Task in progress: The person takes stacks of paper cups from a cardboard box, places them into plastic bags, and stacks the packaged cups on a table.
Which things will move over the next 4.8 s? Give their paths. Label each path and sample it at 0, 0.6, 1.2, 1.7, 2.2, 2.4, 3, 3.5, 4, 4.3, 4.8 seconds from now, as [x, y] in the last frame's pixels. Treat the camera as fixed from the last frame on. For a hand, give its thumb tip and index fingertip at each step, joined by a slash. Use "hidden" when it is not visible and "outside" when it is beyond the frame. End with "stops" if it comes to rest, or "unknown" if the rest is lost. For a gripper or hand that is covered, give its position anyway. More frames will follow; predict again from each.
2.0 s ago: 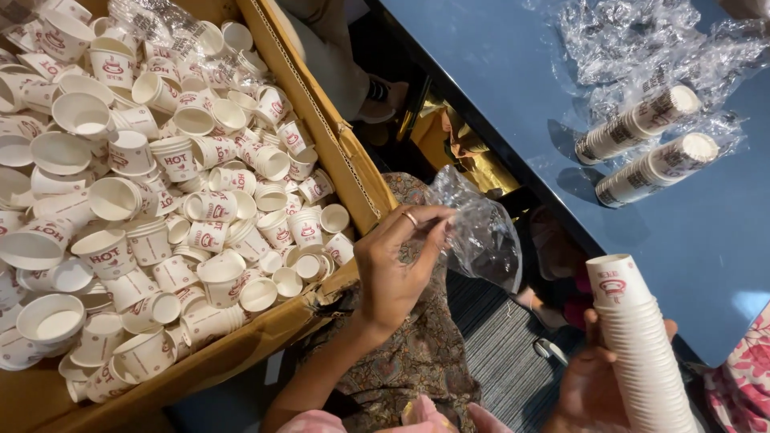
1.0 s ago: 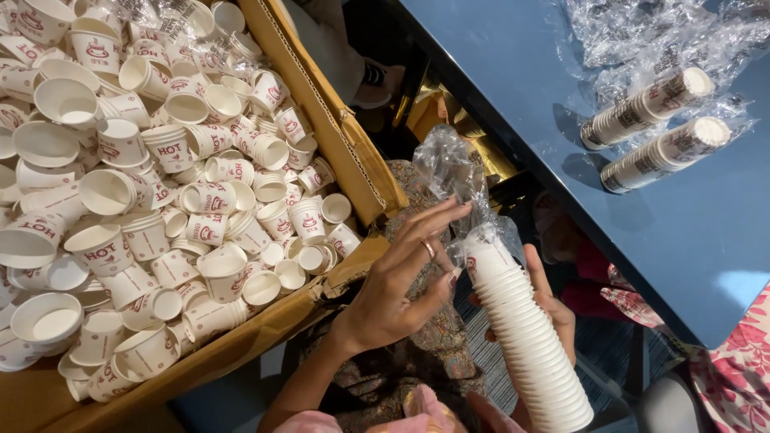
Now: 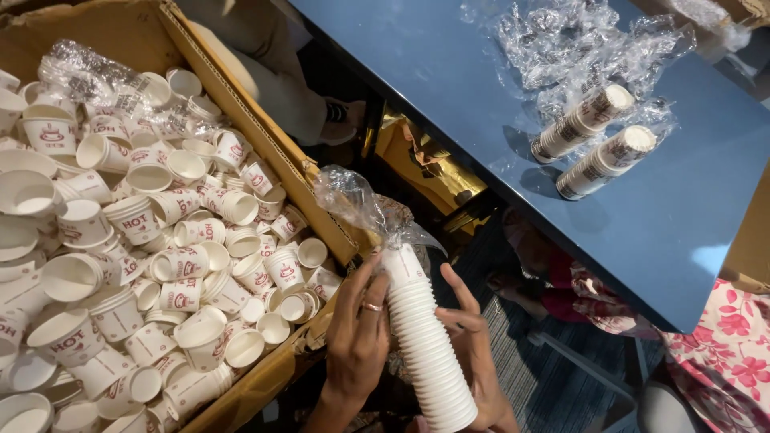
tall stack of paper cups: [426, 339] [428, 342] [425, 338] [421, 341] [429, 323] [433, 313] [415, 282] [429, 278] [430, 271] [439, 266] [422, 282]
clear plastic bag: [371, 210] [378, 208] [379, 202] [377, 211] [404, 212] [401, 226] [403, 274] [429, 272] [429, 267] [440, 270] [425, 286]
left hand: [388, 295]/[386, 271] [389, 301]/[401, 274] [363, 290]/[361, 262] [360, 280]/[373, 266] [361, 286]/[364, 278] [391, 305]/[397, 296] [418, 360]/[438, 361] [465, 388]/[453, 389] [439, 352]/[411, 326] [455, 370]/[442, 370] [427, 403]/[409, 349]
right hand: [437, 390]/[445, 306] [415, 362]/[425, 291] [405, 353]/[425, 290] [414, 363]/[425, 292] [410, 351]/[438, 290] [429, 333]/[449, 291] [438, 305]/[472, 289] [427, 326]/[451, 289] [431, 310]/[455, 266] [461, 302]/[480, 261] [425, 320]/[445, 274]

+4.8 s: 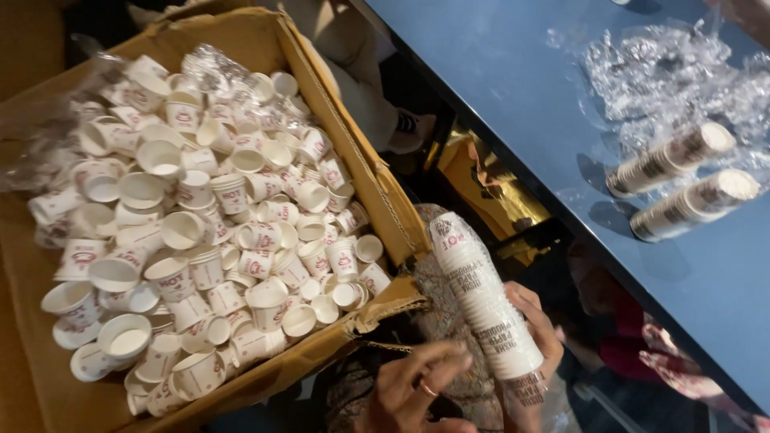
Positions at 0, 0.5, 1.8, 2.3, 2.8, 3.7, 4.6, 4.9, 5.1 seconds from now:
tall stack of paper cups: [485, 298] [428, 310] [513, 312] [726, 262] hidden hidden hidden hidden hidden
clear plastic bag: [487, 303] [433, 317] [517, 309] [728, 261] hidden hidden hidden hidden hidden
stack of printed paper cups: hidden hidden hidden hidden hidden hidden [265, 324] [174, 346] [177, 342]
few nested paper cups: hidden hidden hidden hidden hidden [280, 242] [285, 292] hidden hidden
left hand: [475, 415]/[464, 359] [459, 375]/[444, 307] [424, 381]/[432, 356] [318, 427]/[301, 414] [220, 343]/[214, 335] [235, 327]/[229, 322] [309, 321]/[263, 280] [234, 328]/[184, 309] [198, 330]/[152, 308]
right hand: [482, 336]/[509, 296] [459, 363]/[463, 308] [502, 353]/[499, 303] [677, 266]/[737, 273] [508, 235]/[509, 228] [281, 268]/[269, 213] [297, 307]/[299, 260] [273, 331]/[273, 298] [255, 367]/[273, 310]

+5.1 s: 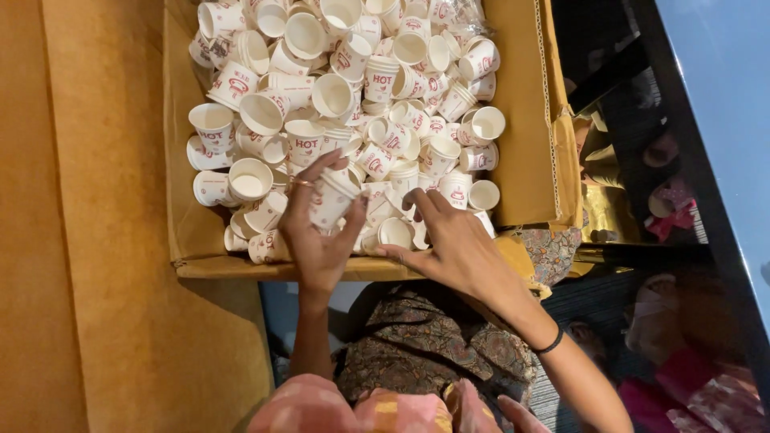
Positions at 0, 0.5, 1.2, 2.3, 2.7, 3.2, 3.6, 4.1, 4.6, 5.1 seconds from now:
stack of printed paper cups: [332, 198] [362, 213] [341, 206] [356, 219] [368, 209] [375, 217] [373, 211] [372, 211] [387, 215] [378, 225]
left hand: [352, 197]/[323, 155] [388, 217]/[377, 168] [352, 198]/[351, 166] [385, 217]/[384, 188] [391, 209]/[382, 174] [404, 225]/[391, 171] [397, 224]/[394, 179] [387, 201]/[384, 172] [401, 223]/[386, 159] [391, 212]/[390, 199]
right hand: [383, 255]/[412, 209] [442, 208]/[456, 168] [428, 244]/[407, 217] [424, 182]/[420, 163] [436, 181]/[439, 172] [444, 206]/[441, 194] [438, 197]/[432, 175] [431, 218]/[420, 183] [425, 208]/[419, 202] [467, 189]/[460, 174]

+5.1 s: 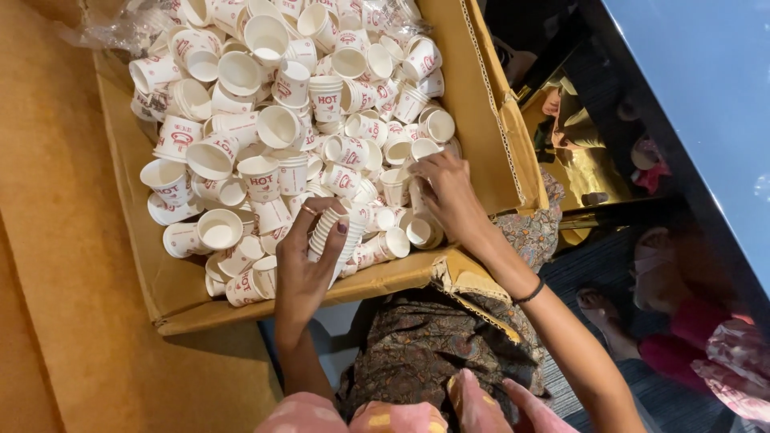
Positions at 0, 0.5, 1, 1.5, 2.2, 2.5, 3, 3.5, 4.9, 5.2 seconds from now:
stack of printed paper cups: [334, 236] [352, 232] [349, 230] [356, 228] [331, 228] [273, 226] [345, 225] [354, 225] [254, 232] [270, 228]
white paper cup: hidden hidden hidden hidden hidden [431, 229] [428, 161] hidden hidden hidden
left hand: [344, 220]/[344, 207] [370, 239]/[348, 183] [364, 233]/[359, 197] [370, 245]/[333, 177] [331, 246]/[326, 205] [245, 237]/[219, 194] [356, 227]/[340, 180] [367, 246]/[349, 185] [287, 234]/[216, 183] [289, 236]/[221, 180]
right hand: [425, 182]/[414, 168] [387, 235]/[375, 204] [425, 195]/[429, 189] [409, 219]/[402, 208] [411, 185]/[417, 177] [419, 247]/[424, 213] [432, 165]/[429, 128] [391, 216]/[375, 199] [344, 231]/[341, 206] [347, 245]/[344, 222]

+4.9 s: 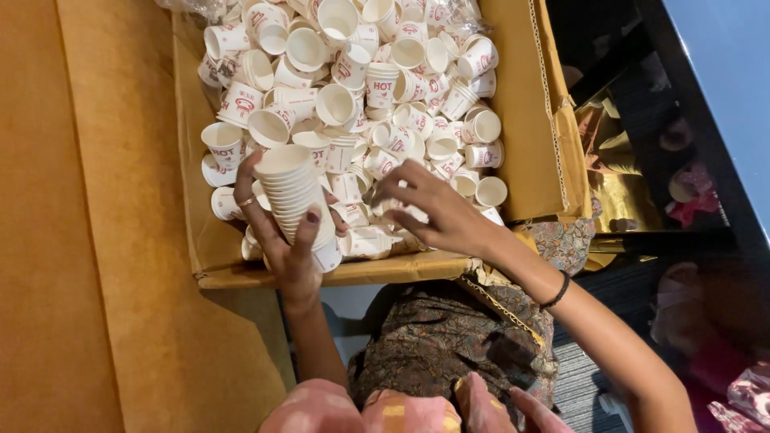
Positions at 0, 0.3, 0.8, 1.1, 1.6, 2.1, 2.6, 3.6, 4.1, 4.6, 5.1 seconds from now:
stack of printed paper cups: [298, 207] [313, 205] [360, 200] [376, 204] [395, 213] [402, 211] [404, 206] [400, 200] [391, 196] [343, 193] [536, 300]
white paper cup: hidden hidden [457, 161] [475, 144] [440, 180] hidden hidden hidden hidden hidden hidden
left hand: [330, 212]/[268, 155] [331, 215]/[273, 153] [373, 214]/[344, 151] [387, 220]/[373, 156] [400, 236]/[397, 170] [413, 226]/[413, 162] [415, 221]/[412, 158] [417, 217]/[406, 149] [408, 214]/[371, 139] [368, 195]/[340, 142] [534, 279]/[566, 254]
right hand: [381, 217]/[381, 193] [377, 234]/[376, 211] [457, 166]/[462, 152] [480, 161]/[491, 156] [462, 195]/[471, 195] [465, 200]/[486, 179] [457, 205]/[466, 184] [467, 147]/[461, 127] [426, 187]/[416, 150] [453, 169]/[447, 158] [590, 277]/[589, 259]

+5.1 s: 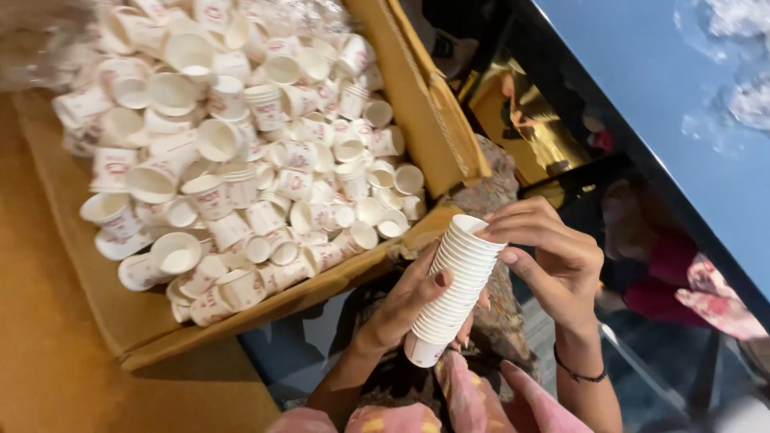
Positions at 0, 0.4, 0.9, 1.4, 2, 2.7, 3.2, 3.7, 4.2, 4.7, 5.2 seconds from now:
stack of printed paper cups: [455, 290] [492, 307] [478, 282] [481, 278] [480, 278] [483, 276] [489, 271] stops
left hand: [441, 271]/[479, 236] [517, 274]/[531, 271] [520, 267]/[515, 260] [520, 260]/[521, 261] [516, 260]/[519, 256] [516, 257]/[521, 260] [515, 254]/[526, 245] [520, 253]/[525, 235] [517, 249]/[520, 231] [515, 249]/[523, 233] [514, 242]/[522, 234]
right hand: [497, 255]/[493, 237] [546, 285]/[551, 267] [542, 264]/[548, 255] [536, 264]/[554, 248] [522, 267]/[552, 248] [514, 276]/[558, 243] [525, 270]/[572, 230] [518, 261]/[575, 228] [500, 269]/[568, 227] [488, 280]/[565, 228] [489, 274]/[563, 224]

